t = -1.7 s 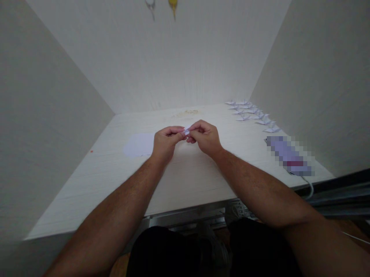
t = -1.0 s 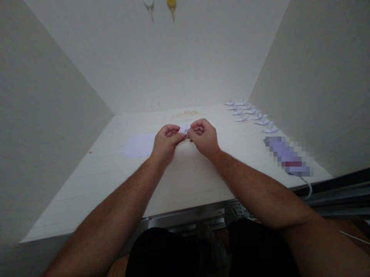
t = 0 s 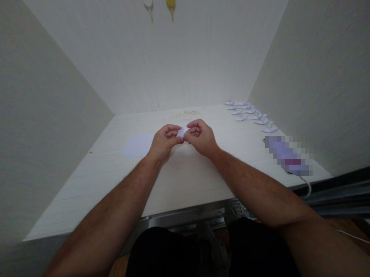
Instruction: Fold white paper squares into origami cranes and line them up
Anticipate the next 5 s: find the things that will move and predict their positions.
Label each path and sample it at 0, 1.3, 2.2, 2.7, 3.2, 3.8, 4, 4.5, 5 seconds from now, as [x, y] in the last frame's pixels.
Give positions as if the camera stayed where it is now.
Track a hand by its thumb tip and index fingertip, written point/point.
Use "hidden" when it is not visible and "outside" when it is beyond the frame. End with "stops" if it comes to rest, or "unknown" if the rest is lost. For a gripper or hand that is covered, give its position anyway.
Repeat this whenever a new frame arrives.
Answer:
left hand: [186, 139]/[180, 129] [184, 137]/[180, 131] [184, 137]/[181, 134] [186, 140]/[182, 138] [186, 138]/[181, 138] [185, 139]/[181, 141] [186, 140]/[182, 142] [185, 138]/[181, 139] [186, 136]/[181, 137]
right hand: [185, 135]/[188, 127] [185, 132]/[186, 136] [187, 134]/[186, 135] [188, 135]/[186, 137] [187, 135]/[186, 136] [186, 136]/[185, 138] [186, 138]/[185, 139] [184, 137]/[186, 137] [186, 135]/[186, 135]

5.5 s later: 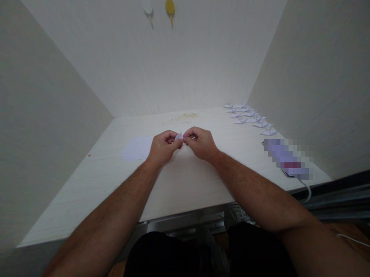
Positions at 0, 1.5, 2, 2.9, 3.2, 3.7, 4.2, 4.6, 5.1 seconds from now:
left hand: [185, 139]/[181, 140] [184, 140]/[179, 139] [184, 139]/[180, 139] [182, 137]/[179, 138] [182, 135]/[179, 137] [181, 137]/[177, 138] [182, 138]/[180, 139] [175, 131]/[176, 136] [183, 135]/[181, 137]

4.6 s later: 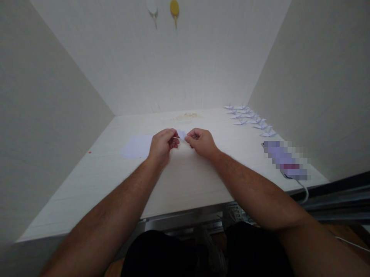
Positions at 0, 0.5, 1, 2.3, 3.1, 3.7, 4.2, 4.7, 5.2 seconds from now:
left hand: [176, 130]/[177, 135] [184, 134]/[182, 136] [184, 136]/[180, 138] [181, 138]/[180, 140] [184, 138]/[181, 139] [183, 142]/[178, 140] [181, 134]/[177, 136] stops

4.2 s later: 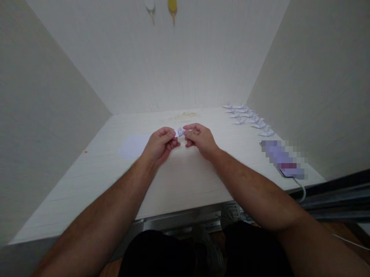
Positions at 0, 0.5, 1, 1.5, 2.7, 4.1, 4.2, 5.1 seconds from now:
white origami crane: [180, 132] [182, 133] [181, 139] [180, 138] [180, 136] [178, 144] [179, 145] [178, 138]
left hand: [179, 134]/[174, 135] [182, 136]/[181, 130] [180, 136]/[178, 136] [178, 134]/[175, 134] [184, 136]/[178, 137] [175, 142]/[172, 143] [176, 143]/[173, 144] [168, 134]/[169, 139]
right hand: [183, 132]/[187, 132] [184, 134]/[187, 137] [183, 136]/[185, 139] [184, 134]/[186, 137] [181, 135]/[182, 135] [184, 143]/[186, 147] [185, 144]/[186, 148] [190, 138]/[192, 142]

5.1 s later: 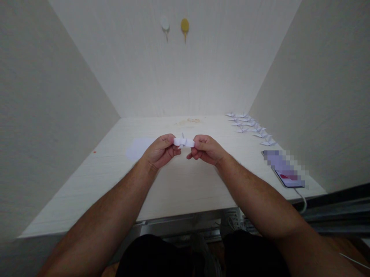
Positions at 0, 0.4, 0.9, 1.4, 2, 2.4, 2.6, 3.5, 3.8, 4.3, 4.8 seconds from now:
white origami crane: [184, 142] [183, 139] [186, 135] [186, 135] [236, 134] [247, 137] stops
left hand: [175, 139]/[175, 143] [175, 136]/[171, 140] [180, 136]/[178, 139] [181, 137]/[180, 139] [186, 139]/[186, 140] [188, 140]/[188, 142] [188, 140]/[187, 141] [188, 141]/[188, 142] [188, 141]/[188, 142] [189, 142]/[188, 144] [173, 138]/[171, 139]
right hand: [195, 143]/[196, 147] [194, 139]/[196, 143] [188, 140]/[194, 134] [193, 135]/[192, 138] [245, 134]/[246, 134] [256, 138]/[256, 139] [256, 138]/[256, 138] [255, 136]/[256, 136] [254, 136]/[256, 136] [213, 128]/[215, 134] [200, 137]/[202, 145]

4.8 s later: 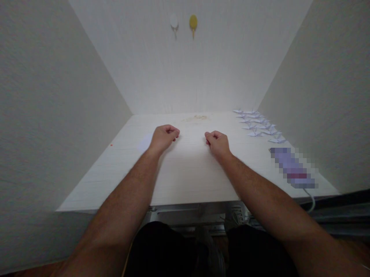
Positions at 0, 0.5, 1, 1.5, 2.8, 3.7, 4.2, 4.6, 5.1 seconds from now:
white paper square: [145, 143] [157, 146] [160, 143] [160, 143] [163, 122] [194, 126] [192, 127] [191, 130] [199, 135]
left hand: [180, 133]/[178, 135] [168, 140]/[160, 142] [165, 148]/[161, 142] [165, 147]/[161, 142] [157, 124]/[155, 125] [186, 130]/[182, 133] [173, 120]/[179, 127] [183, 128]/[180, 128] [194, 133]/[191, 133]
right hand: [206, 133]/[208, 141] [204, 135]/[207, 143] [203, 135]/[206, 143] [203, 135]/[206, 143] [201, 134]/[205, 141] [203, 131]/[206, 134] [204, 131]/[207, 134] [202, 132]/[206, 134] [200, 132]/[203, 129]

